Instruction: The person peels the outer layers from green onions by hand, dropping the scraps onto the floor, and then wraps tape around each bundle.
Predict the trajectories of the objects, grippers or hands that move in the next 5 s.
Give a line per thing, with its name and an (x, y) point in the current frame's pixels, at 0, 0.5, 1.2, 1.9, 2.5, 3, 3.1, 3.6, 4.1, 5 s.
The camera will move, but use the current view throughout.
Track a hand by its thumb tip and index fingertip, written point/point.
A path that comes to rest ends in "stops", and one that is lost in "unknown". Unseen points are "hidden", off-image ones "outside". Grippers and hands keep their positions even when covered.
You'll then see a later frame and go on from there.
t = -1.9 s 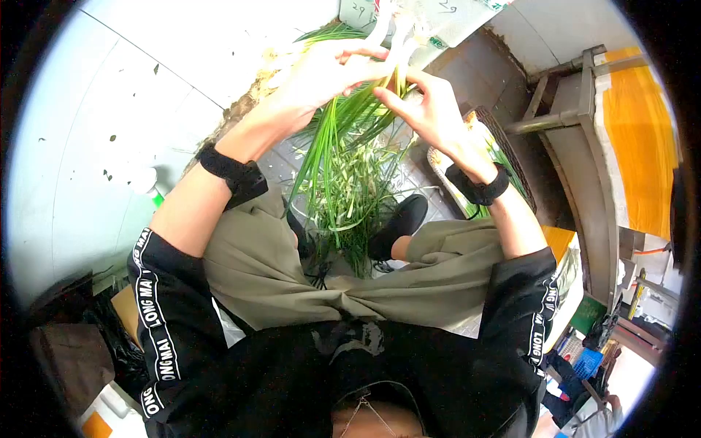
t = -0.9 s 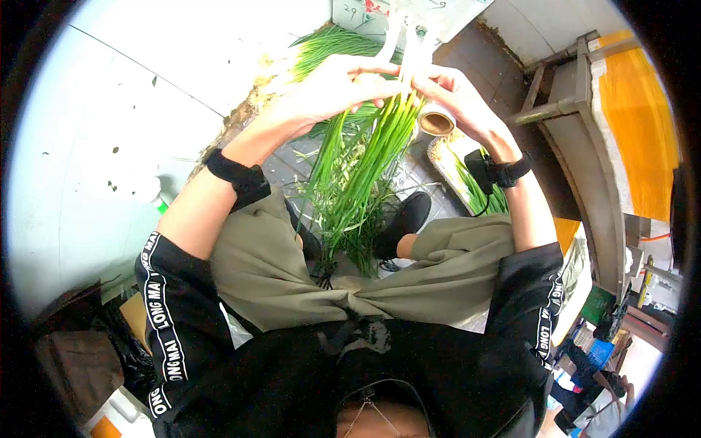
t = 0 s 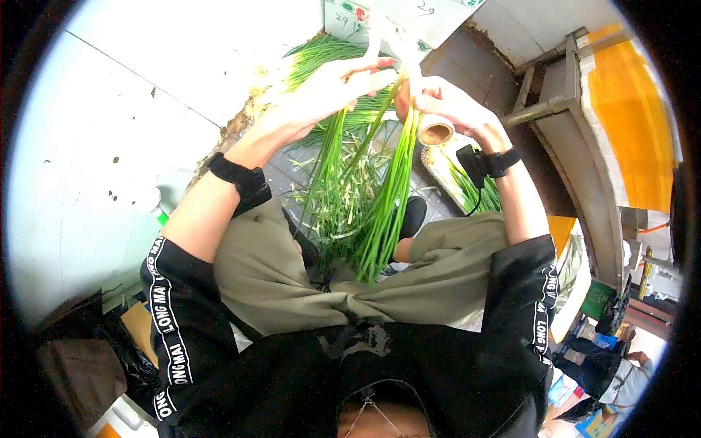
thick bunch of green onions: (405, 137) (365, 112) (361, 103) (397, 90) (411, 91) (388, 115) (376, 114) (353, 102) (357, 115) (353, 90)
thin bunch of green onions: (332, 137) (329, 129) (341, 125) (294, 121) (283, 120) (328, 122) (334, 123) (315, 122) (315, 126) (316, 129)
roll of tape: (435, 130) (397, 126) (418, 107) (437, 91) (445, 89) (413, 113) (402, 118) (406, 121) (393, 141) hidden
left hand: (383, 76)/(390, 68) (370, 57)/(375, 61) (373, 58)/(365, 46) (321, 48)/(333, 47) (321, 36)/(327, 39) (383, 64)/(377, 55) (384, 60)/(381, 54) (343, 45)/(351, 46) (356, 47)/(352, 54) (366, 52)/(351, 50)
right hand: (412, 99)/(404, 109) (366, 94)/(365, 86) (359, 92)/(375, 67) (426, 53)/(417, 48) (441, 51)/(430, 48) (392, 80)/(385, 75) (380, 84)/(375, 82) (381, 85)/(377, 77) (361, 116)/(357, 110) (357, 102)/(363, 92)

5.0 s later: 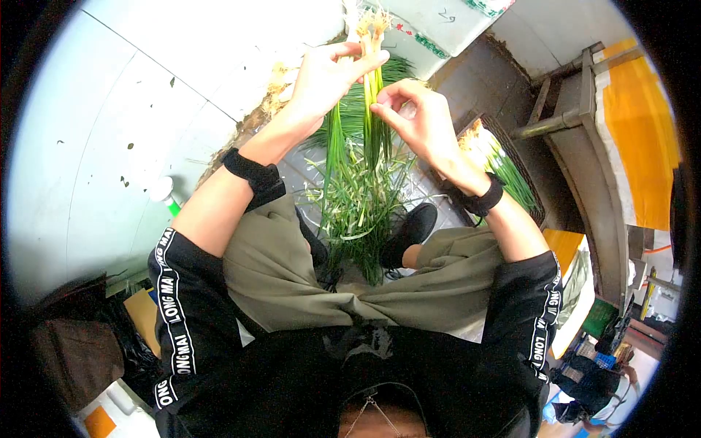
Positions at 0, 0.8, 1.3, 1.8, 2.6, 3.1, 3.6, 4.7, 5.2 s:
thick bunch of green onions: (373, 93) (372, 88) (376, 89) (370, 86) (367, 87) (342, 96) (310, 103) (311, 114) (315, 119)
thin bunch of green onions: (335, 129) (335, 133) (342, 131) (335, 127) (331, 125) (307, 131) (264, 143) (263, 131) (266, 139)
roll of tape: hidden (396, 117) hidden hidden (412, 119) (441, 143) hidden hidden hidden
left hand: (388, 57)/(373, 54) (377, 50)/(363, 55) (369, 44)/(358, 50) (361, 42)/(351, 45) (348, 35)/(341, 43) (311, 40)/(309, 45) (251, 56)/(260, 47) (269, 67)/(266, 75) (277, 67)/(270, 70)
right hand: (377, 105)/(382, 96) (377, 109)/(375, 95) (376, 113)/(393, 99) (376, 116)/(386, 108) (384, 112)/(387, 106) (421, 138)/(423, 133) (447, 153)/(454, 154) (377, 195)/(380, 194) (384, 200)/(388, 197)

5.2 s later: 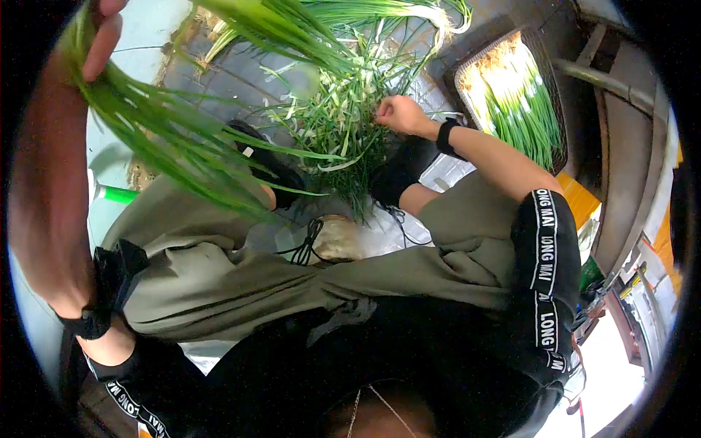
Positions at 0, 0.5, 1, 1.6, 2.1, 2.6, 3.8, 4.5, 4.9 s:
thick bunch of green onions: (268, 24) (389, 28) (456, 73) (550, 96) (559, 99) (432, 103) outside outside outside
thin bunch of green onions: (142, 126) (252, 106) (350, 84) (254, 69) (284, 69) (325, 98) (238, 30) (240, 25) (230, 18)
roll of tape: hidden (489, 72) (499, 123) (610, 103) (608, 111) (509, 106) (488, 150) (476, 138) (487, 134)
right hand: (380, 117)/(384, 112) (465, 23)/outside (461, 64)/(416, 33) unknown

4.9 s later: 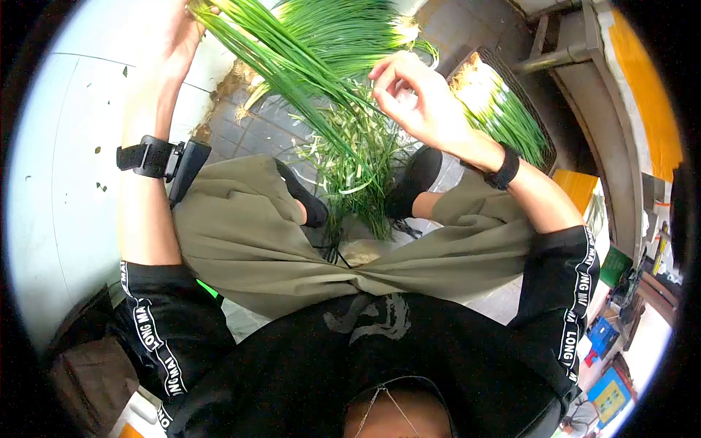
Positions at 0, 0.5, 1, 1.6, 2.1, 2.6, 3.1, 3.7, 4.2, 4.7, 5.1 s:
thick bunch of green onions: (279, 42) (278, 40) (275, 50) (296, 40) (279, 27) (287, 44) (293, 54) (300, 39) (320, 65) (323, 61) (308, 50)
thin bunch of green onions: (261, 66) (257, 64) (262, 76) (269, 58) (259, 49) (264, 58) (273, 71) (270, 65) (249, 88) (258, 82) (264, 71)
roll of tape: (406, 99) (407, 127) (404, 136) (405, 131) (410, 141) (415, 148) (420, 151) (414, 98) (435, 125) (439, 120) (428, 135)
left hand: outside (177, 1)/outside outside outside outside outside outside outside outside outside outside
right hand: (377, 92)/(381, 89) (382, 89)/(356, 79) (374, 107)/(361, 110) (377, 107)/(376, 115) (398, 135)/(397, 124) (386, 134)/(383, 109) (397, 141)/(391, 130) (388, 53)/(375, 57) (388, 96)/(368, 103) (390, 90)/(366, 98) (385, 125)/(372, 128)

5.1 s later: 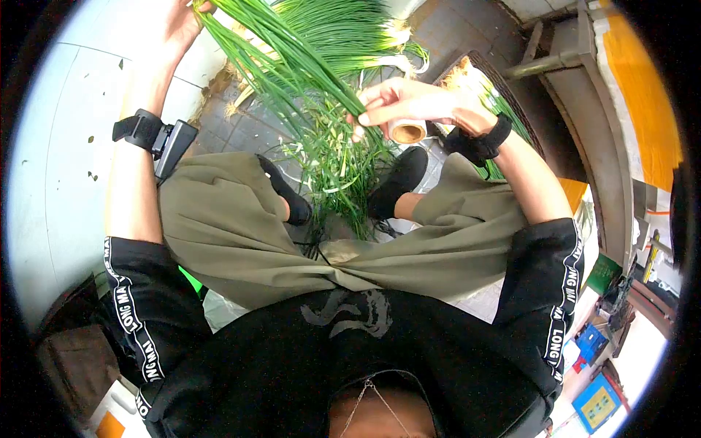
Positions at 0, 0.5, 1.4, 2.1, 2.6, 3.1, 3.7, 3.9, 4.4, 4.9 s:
thick bunch of green onions: (290, 46) (294, 49) (292, 52) (294, 49) (283, 54) (287, 64) (287, 65) (290, 65) (283, 66) (285, 69)
thin bunch of green onions: (250, 66) (248, 71) (246, 76) (244, 73) (235, 74) (223, 80) (219, 80) (221, 80) (222, 83) (226, 84)
roll of tape: (406, 130) (415, 129) (412, 125) (408, 124) (406, 110) (397, 134) (404, 136) (409, 133) (404, 133) (400, 130)
right hand: (362, 120)/(351, 123) (378, 108)/(378, 119) (379, 109)/(379, 114) (379, 102)/(381, 106) (374, 114)/(377, 102) (363, 124)/(353, 118) (372, 121)/(363, 116) (377, 119)/(368, 114) (371, 117)/(367, 115) (367, 106)/(369, 118)

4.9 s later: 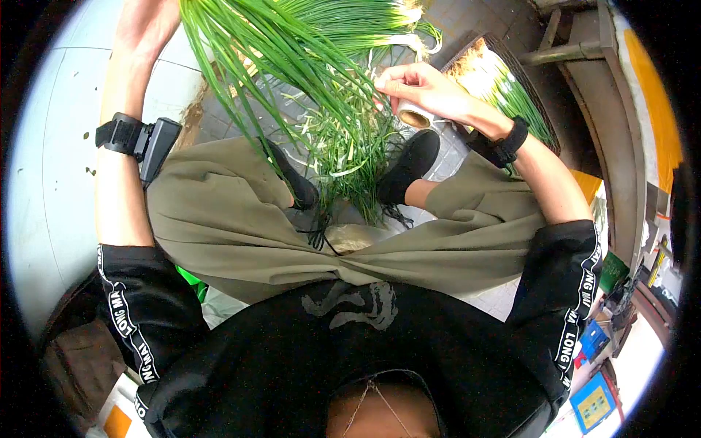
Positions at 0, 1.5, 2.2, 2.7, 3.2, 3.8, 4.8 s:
thick bunch of green onions: (285, 46) (276, 53) (273, 53) (273, 53) (278, 50) (285, 47) (272, 16)
thin bunch of green onions: (219, 66) (220, 75) (221, 72) (225, 72) (231, 71) (237, 67) (223, 43)
roll of tape: (414, 114) (409, 105) (398, 111) (393, 119) (389, 121) (384, 113) hidden
right hand: (378, 86)/(380, 100) (376, 79)/(371, 83) (363, 85)/(367, 85) (354, 98)/(340, 90) (347, 98)/(344, 100) (359, 92)/(358, 95) (407, 120)/(393, 105)

